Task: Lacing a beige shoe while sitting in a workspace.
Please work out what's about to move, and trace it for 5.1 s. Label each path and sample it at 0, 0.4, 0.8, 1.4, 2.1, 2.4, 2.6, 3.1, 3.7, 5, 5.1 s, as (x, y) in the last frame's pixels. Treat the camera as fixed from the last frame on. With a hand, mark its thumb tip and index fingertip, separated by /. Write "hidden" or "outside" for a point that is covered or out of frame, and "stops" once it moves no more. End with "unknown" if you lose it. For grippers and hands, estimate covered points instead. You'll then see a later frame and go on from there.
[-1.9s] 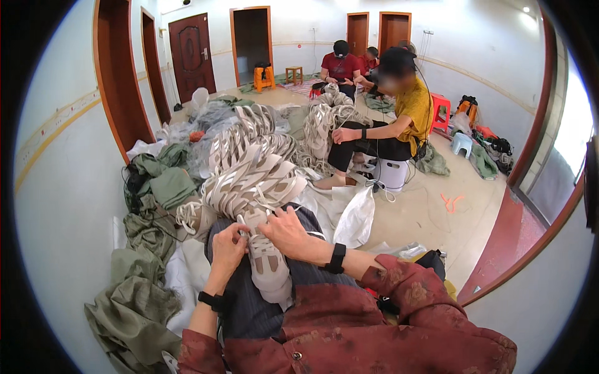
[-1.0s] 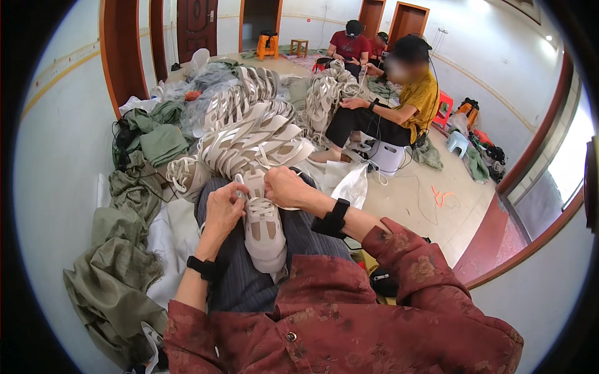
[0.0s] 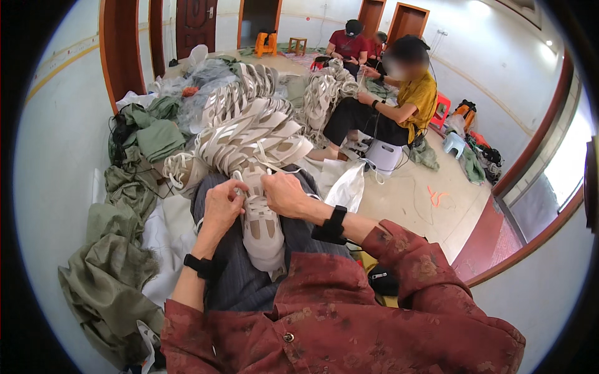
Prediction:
white shoelace: (258, 205) (259, 202) (260, 207) (257, 202) (270, 204) (260, 193) (256, 192) (255, 192) (249, 193) (257, 196) (258, 195)
left hand: (240, 197)/(245, 191) (237, 195)/(239, 187) (238, 192)/(235, 184) (234, 187)/(238, 180) (272, 191)/(274, 195) (228, 165)/(231, 167) (193, 161)/(196, 162) (181, 167)/(185, 168) (53, 168)/(54, 165) (236, 193)/(233, 198) (236, 190)/(235, 197)
right hand: (271, 196)/(269, 188) (253, 180)/(254, 183) (252, 193)/(248, 192) (258, 178)/(260, 179) (268, 169)/(271, 171) (329, 147)/(329, 148) (316, 174)/(318, 168) (278, 197)/(276, 197) (277, 189)/(272, 187) (275, 170)/(273, 172) (290, 158)/(287, 159)

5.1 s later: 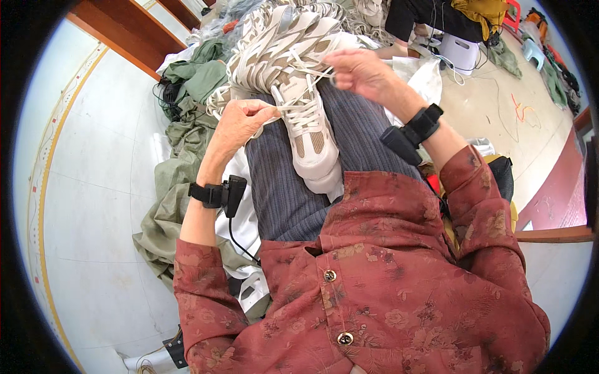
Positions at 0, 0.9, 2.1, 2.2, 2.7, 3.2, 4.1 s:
left hand: (272, 109)/(274, 116) (285, 102)/(280, 100) (249, 83)/(257, 78) (256, 72)/(266, 67) (297, 106)/(296, 97) (275, 90)/(277, 88) (99, 201)/(99, 194)
right hand: (329, 59)/(327, 61) (391, 71)/(388, 68) (303, 86)/(298, 79) (288, 89)/(280, 81) (432, 7)/(416, 1) (503, 61)/(495, 55) (516, 65)/(510, 60)

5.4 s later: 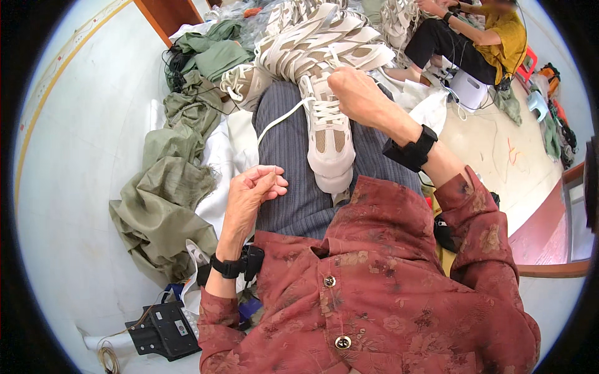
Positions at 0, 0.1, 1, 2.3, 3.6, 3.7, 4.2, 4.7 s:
beige shoe upper: (328, 135) (328, 135) (329, 134) (328, 144) (341, 128) (341, 128) (341, 128) (338, 132)
white shoelace: (321, 107) (320, 107) (323, 109) (351, 104) (331, 109) (329, 109) (332, 107) (336, 107)
left hand: (272, 172)/(279, 170) (274, 171)/(280, 170) (275, 168)/(282, 169) (271, 172)/(278, 171) (252, 127)/(265, 126) (248, 119)/(255, 113) (292, 113)/(297, 113) (310, 102)/(311, 107)
right hand: (344, 93)/(344, 91) (342, 90)/(342, 89) (332, 95)/(334, 96) (310, 111)/(311, 107) (288, 182)/(282, 176) (276, 210)/(272, 206) (257, 285)/(260, 275) (299, 335)/(305, 323)

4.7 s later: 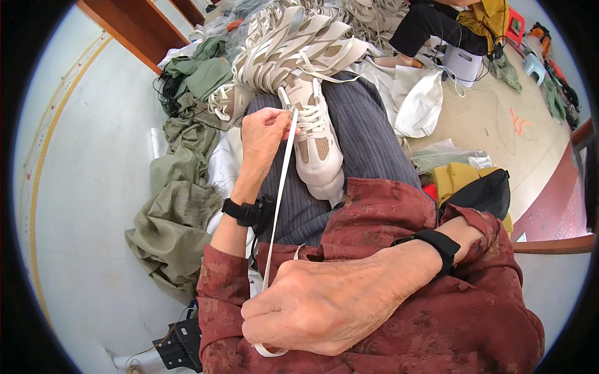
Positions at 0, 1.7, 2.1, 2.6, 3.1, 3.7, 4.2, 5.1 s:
left hand: (290, 111)/(292, 116) (296, 104)/(293, 112) (290, 105)/(288, 109) (279, 110)/(285, 113) (297, 128)/(293, 128) (269, 107)/(268, 106) (164, 123)/(168, 118) (277, 121)/(278, 110)
right hand: (279, 343)/(283, 332) (284, 332)/(286, 321) (287, 294)/(288, 285) (324, 130)/(316, 127) (309, 100)/(309, 100) (353, 72)/(340, 66) (428, 68)/(423, 66) (356, 98)/(352, 97)

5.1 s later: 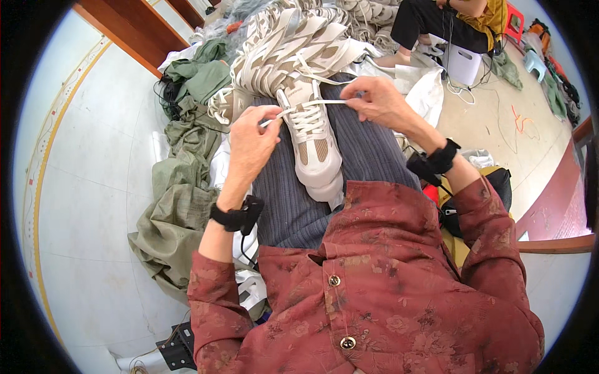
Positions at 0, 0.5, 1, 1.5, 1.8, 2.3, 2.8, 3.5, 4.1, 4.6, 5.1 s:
left hand: (275, 124)/(276, 113) (282, 116)/(283, 119) (274, 106)/(281, 112) (277, 106)/(283, 113) (276, 107)/(283, 114) (277, 106)/(284, 112) (277, 106)/(285, 112) (278, 107)/(285, 113) (277, 107)/(284, 113) (278, 108)/(285, 113) (295, 113)/(290, 104)
right hand: (354, 100)/(350, 99) (303, 103)/(299, 100) (296, 107)/(296, 106) (301, 108)/(294, 108) (300, 111)/(296, 109) (299, 106)/(295, 106) (310, 104)/(303, 102) (308, 105)/(303, 105) (295, 95)/(293, 92) (305, 110)/(300, 105) (318, 99)/(314, 94)

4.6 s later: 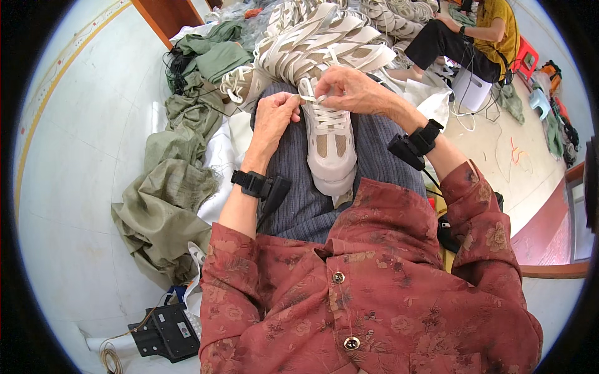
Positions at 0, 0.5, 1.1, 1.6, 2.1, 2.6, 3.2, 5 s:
beige shoe upper: (330, 140) (325, 139) (323, 140) (322, 140) stops
left hand: (300, 96)/(305, 102) (316, 104)/(313, 94) (323, 111)/(317, 104) (318, 107)/(314, 110) (318, 105)/(312, 101) (304, 102)/(296, 110) (291, 99)/(291, 111) (73, 211)/(77, 208)
right hand: (329, 103)/(323, 97) (342, 95)/(340, 89) (342, 96)/(342, 90) (341, 100)/(338, 91) (352, 101)/(347, 88) (382, 101)/(382, 102) (391, 104)/(388, 106) (475, 140)/(473, 135)

